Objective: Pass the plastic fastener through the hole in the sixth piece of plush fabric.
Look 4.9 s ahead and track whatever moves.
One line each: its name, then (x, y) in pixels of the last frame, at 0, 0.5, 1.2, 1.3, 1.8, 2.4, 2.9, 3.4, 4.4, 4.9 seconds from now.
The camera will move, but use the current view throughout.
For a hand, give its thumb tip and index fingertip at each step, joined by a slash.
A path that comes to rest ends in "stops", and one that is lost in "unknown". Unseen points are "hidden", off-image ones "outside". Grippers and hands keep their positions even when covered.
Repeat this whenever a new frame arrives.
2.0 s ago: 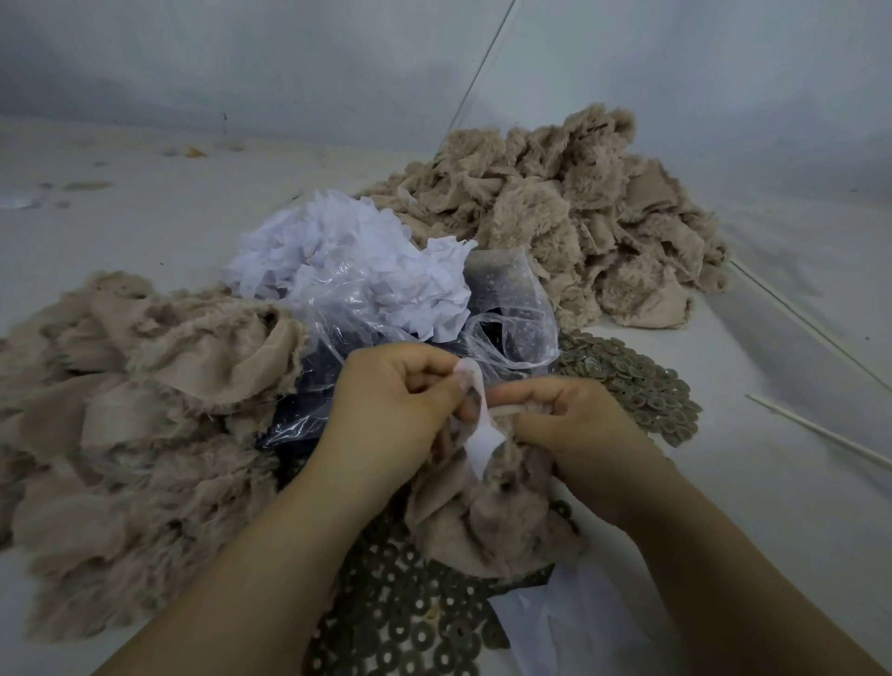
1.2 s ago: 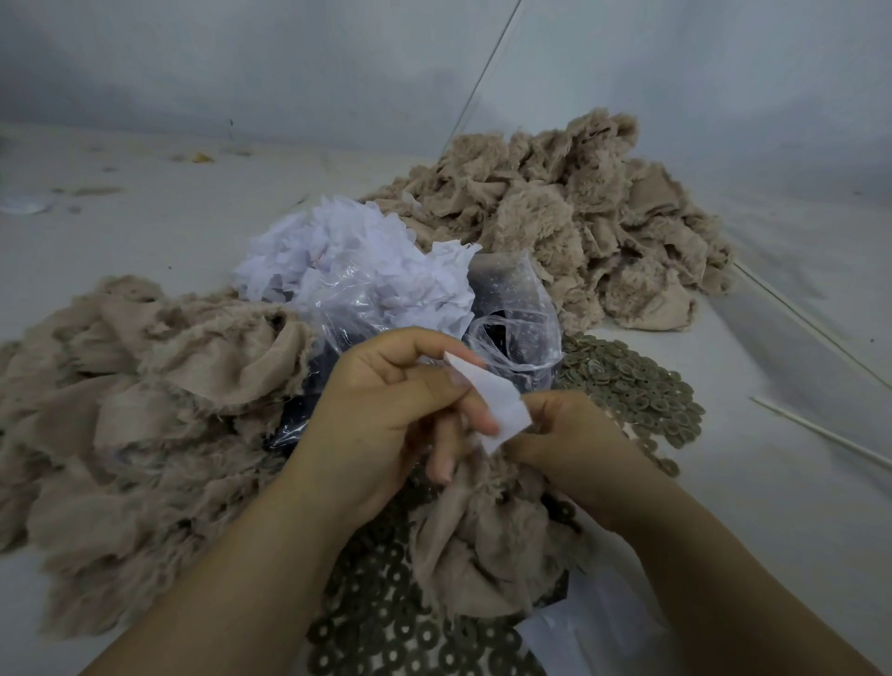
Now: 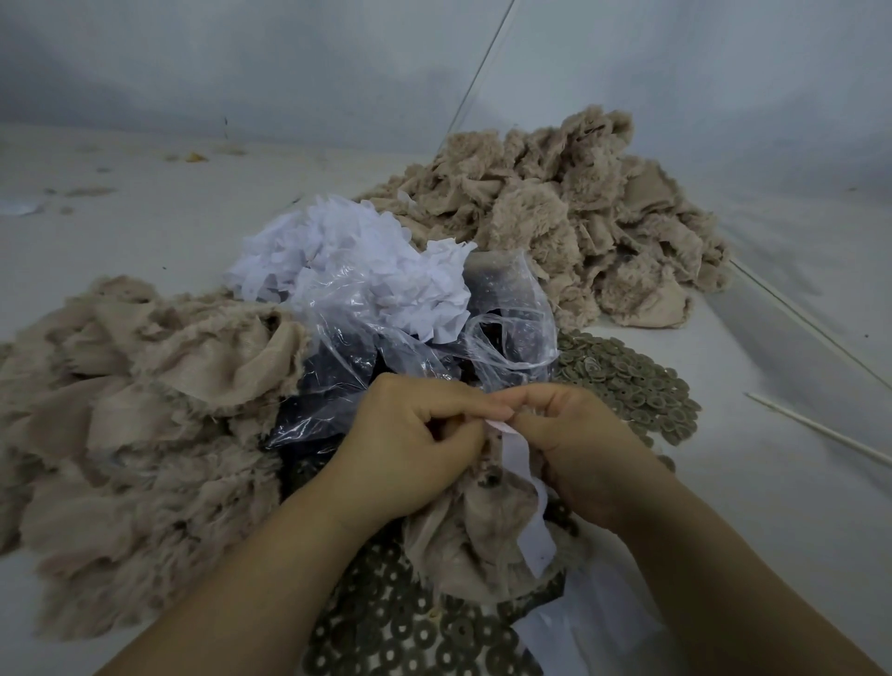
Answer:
beige plush fabric piece: (481, 527) (477, 533) (478, 522) (481, 521) (500, 533) (506, 531) (492, 512) (489, 514) (489, 515) (480, 493)
white fabric strip with holes: (530, 491) (536, 484) (532, 485) (533, 484) (494, 467) (497, 461) (522, 468) (522, 470) (521, 478) (508, 472)
left hand: (475, 410)/(511, 403) (460, 421)/(502, 423) (494, 431)/(490, 421) (499, 425)/(496, 425) (491, 403)/(492, 412) (487, 396)/(484, 414) (472, 398)/(487, 412) (469, 397)/(482, 419) (474, 399)/(480, 408) (465, 406)/(464, 428)
right hand: (482, 418)/(473, 416) (491, 416)/(486, 417) (496, 408)/(494, 402) (491, 411)/(492, 403) (483, 405)/(489, 393) (493, 390)/(492, 392) (487, 405)/(493, 398) (486, 402)/(490, 395) (490, 412)/(490, 401) (480, 413)/(494, 374)

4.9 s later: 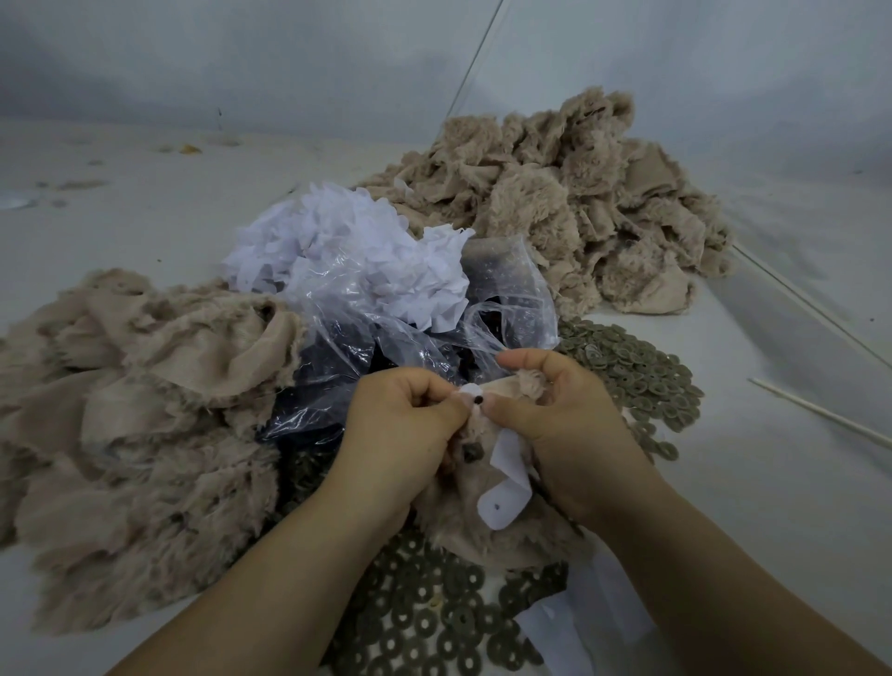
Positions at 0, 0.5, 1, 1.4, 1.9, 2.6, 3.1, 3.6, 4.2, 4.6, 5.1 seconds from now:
beige plush fabric piece: (481, 481) (484, 478) (490, 479) (493, 493) (492, 497) (495, 503) (493, 505) (488, 505) (493, 500) (490, 495) (486, 495)
white fabric strip with holes: (509, 460) (515, 437) (520, 437) (537, 496) (532, 503) (532, 483) (526, 482) (526, 482) (533, 479) (520, 471) (512, 468)
olive plastic washer: hidden hidden (541, 453) (509, 431) (463, 398) (467, 398) (462, 397) (461, 399) (469, 394) (472, 400) (471, 402)
right hand: (479, 401)/(494, 361) (545, 498)/(553, 477) (555, 454)/(550, 462) (481, 370)/(477, 368) (471, 391)/(470, 379) (470, 403)/(471, 383) (466, 399)/(467, 380) (465, 407)/(466, 388) (478, 404)/(472, 375) (485, 392)/(466, 374) (481, 398)/(463, 379)

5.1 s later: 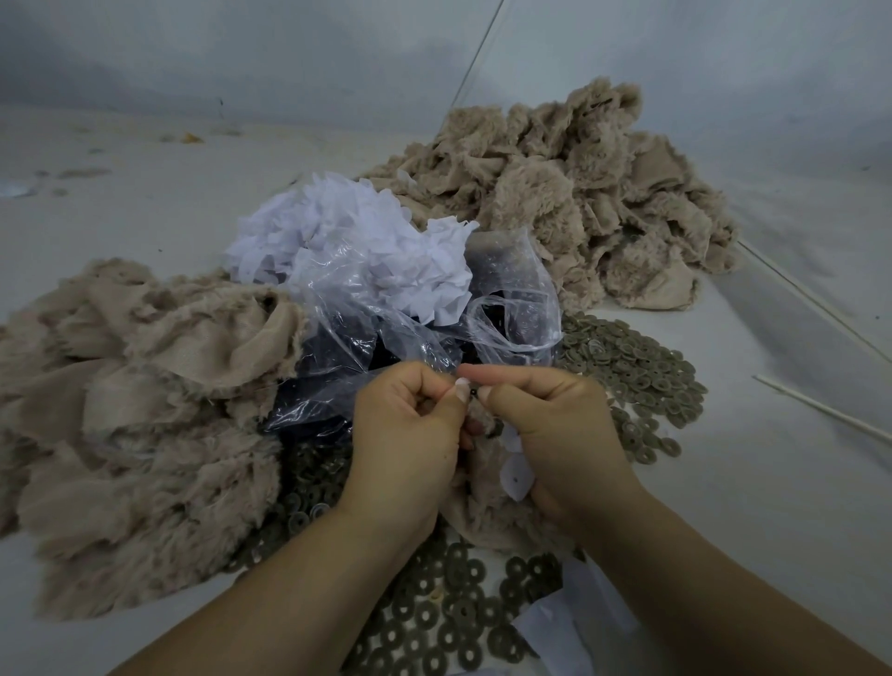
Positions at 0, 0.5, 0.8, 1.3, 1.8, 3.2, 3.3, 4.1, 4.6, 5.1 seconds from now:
beige plush fabric piece: (488, 488) (490, 486) (492, 487) (497, 481) (496, 477) (489, 465) (489, 463) (493, 466) (490, 461) (506, 470)
white fabric strip with holes: (514, 461) (517, 457) (517, 455) (518, 444) (486, 380) (487, 364) (487, 363) (488, 370) (506, 387) (478, 358)
black plastic fastener: (474, 390) (475, 382) (476, 378) (482, 380) (488, 383) (489, 373) (489, 371) (491, 376) (469, 345) hidden
olive plastic washer: (474, 394) (475, 387) (476, 382) (482, 384) (488, 387) (489, 380) (489, 378) (491, 380) (469, 349) hidden
left hand: (463, 382)/(466, 409) (467, 375)/(468, 399) (468, 375)/(469, 383) (472, 375)/(475, 383) (480, 381)/(483, 389) (480, 369)/(499, 379) (479, 366)/(498, 378) (482, 372)/(499, 367) (454, 351)/(454, 349) (511, 371)/(486, 381)
right hand: (483, 391)/(466, 372) (488, 379)/(469, 369) (485, 376)/(471, 360) (483, 370)/(481, 379) (496, 371)/(498, 414) (501, 368)/(463, 378) (502, 369)/(464, 378) (495, 369)/(469, 403) (481, 386)/(514, 423) (480, 421)/(478, 405)

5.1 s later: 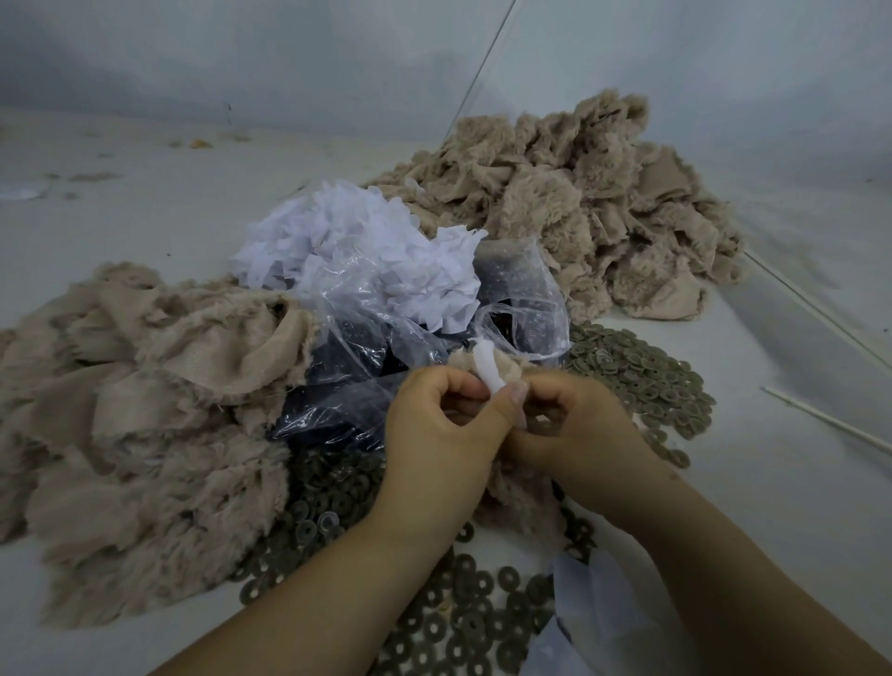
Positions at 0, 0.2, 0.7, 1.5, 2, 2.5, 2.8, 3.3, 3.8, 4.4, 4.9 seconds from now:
beige plush fabric piece: (516, 481) (514, 481) (522, 448) (523, 465) (525, 473) (533, 455) (532, 440) (533, 439) (512, 433) (506, 435) (498, 438)
white fabric strip with holes: (488, 368) (476, 370) (476, 374) (482, 368) (501, 390) (517, 367) (533, 363) (549, 364) (542, 371) (497, 360) (485, 367)
left hand: (521, 382)/(495, 391) (499, 371)/(488, 400) (460, 392)/(470, 393) (497, 376)/(479, 378) (495, 369)/(512, 374) (498, 394)/(515, 397) (513, 383)/(499, 375) (548, 408)/(488, 394) (462, 367)/(473, 394) (472, 363)/(482, 387) (464, 332)/(478, 379)
right hand: (489, 431)/(487, 414) (481, 442)/(495, 430) (525, 370)/(516, 396) (496, 397)/(496, 386) (505, 385)/(496, 370) (513, 391)/(486, 374) (529, 370)/(489, 371) (537, 365)/(498, 369) (552, 356)/(530, 367) (514, 373)/(499, 367) (499, 401)/(478, 376)

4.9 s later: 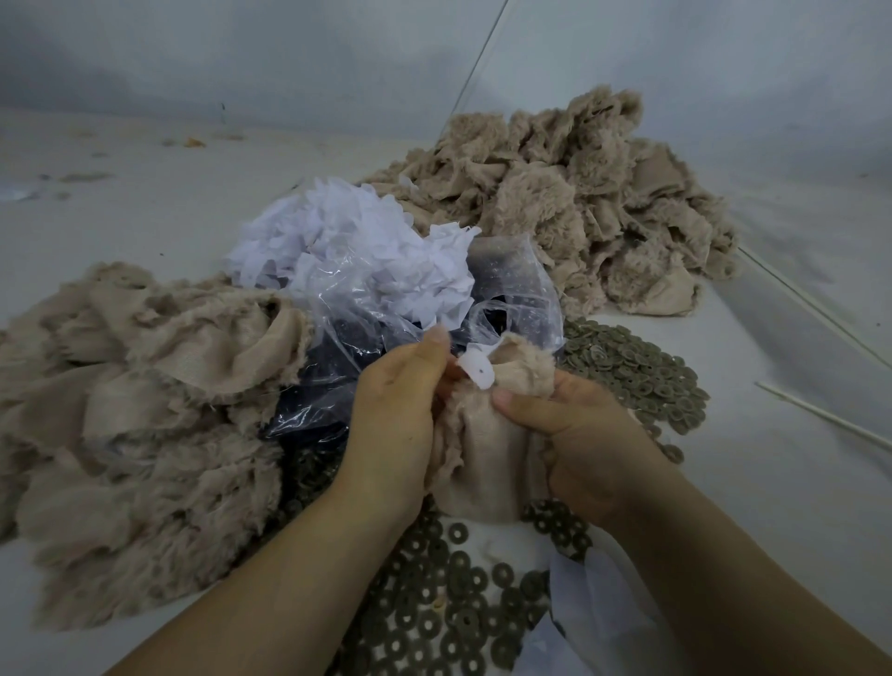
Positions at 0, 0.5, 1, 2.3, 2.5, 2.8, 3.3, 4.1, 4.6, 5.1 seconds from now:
beige plush fabric piece: (491, 435) (497, 435) (507, 439) (506, 438) (502, 448) (505, 448) (499, 450) (504, 438) (481, 415) (413, 481)
white fabric strip with holes: (478, 364) (477, 369) (485, 380) (474, 370) (488, 373) (494, 371) (491, 374) (507, 368) (468, 344) (442, 418)
left hand: (456, 329)/(471, 376) (454, 354)/(474, 375) (474, 388)/(501, 371) (474, 385)/(459, 366) (493, 387)/(487, 373) (491, 392)/(493, 352) (494, 388)/(488, 389) (484, 374)/(477, 395) (450, 347)/(442, 368) (423, 422)/(401, 424)
right hand: (492, 398)/(471, 373) (496, 396)/(473, 377) (499, 392)/(468, 383) (502, 380)/(471, 386) (494, 378)/(474, 402) (496, 377)/(468, 380) (492, 384)/(469, 395) (515, 365)/(490, 387) (551, 416)/(551, 418) (477, 355)/(450, 343)

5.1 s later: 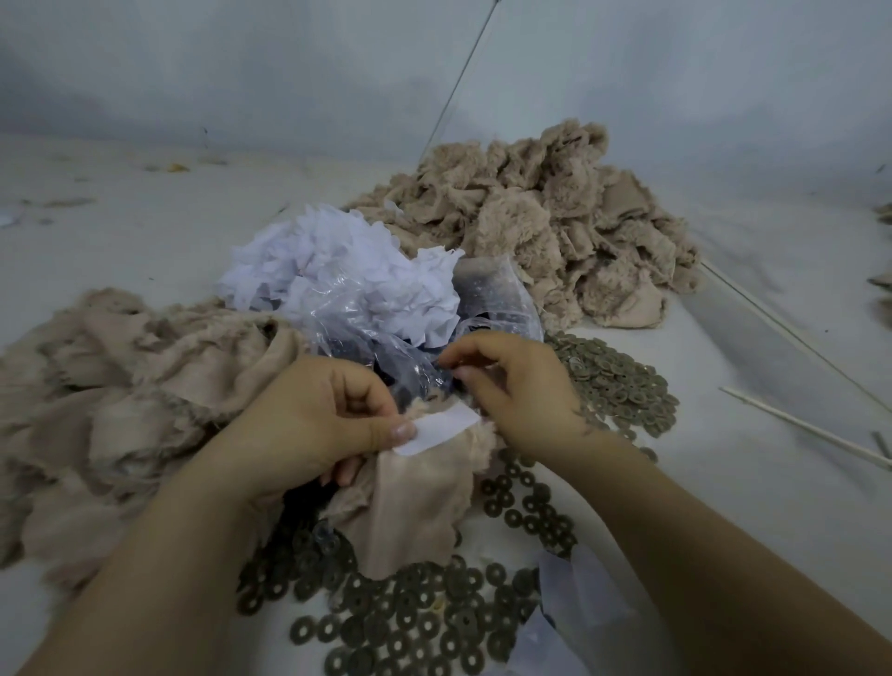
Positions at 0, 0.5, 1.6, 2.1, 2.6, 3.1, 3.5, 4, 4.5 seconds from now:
beige plush fabric piece: (411, 488) (410, 505) (427, 500) (489, 466) (489, 451) (488, 440) (491, 442) (487, 444) (491, 457)
white fabric strip with holes: (436, 428) (443, 445) (461, 447) (499, 401) (481, 384) (471, 381) (487, 371) (481, 377) (481, 379)
left hand: (419, 432)/(398, 435) (425, 444)/(404, 452) (442, 442)/(423, 449) (475, 410)/(463, 424) (468, 400)/(449, 418) (457, 395)/(444, 416) (466, 403)/(452, 408) (450, 405)/(461, 397) (481, 418)/(493, 398)
right hand: (466, 369)/(441, 359) (375, 387)/(367, 388) (411, 370)/(397, 360) (530, 430)/(523, 446) (465, 413)/(465, 390) (493, 396)/(480, 394) (481, 401)/(464, 398) (485, 387)/(462, 398) (480, 383)/(460, 399)

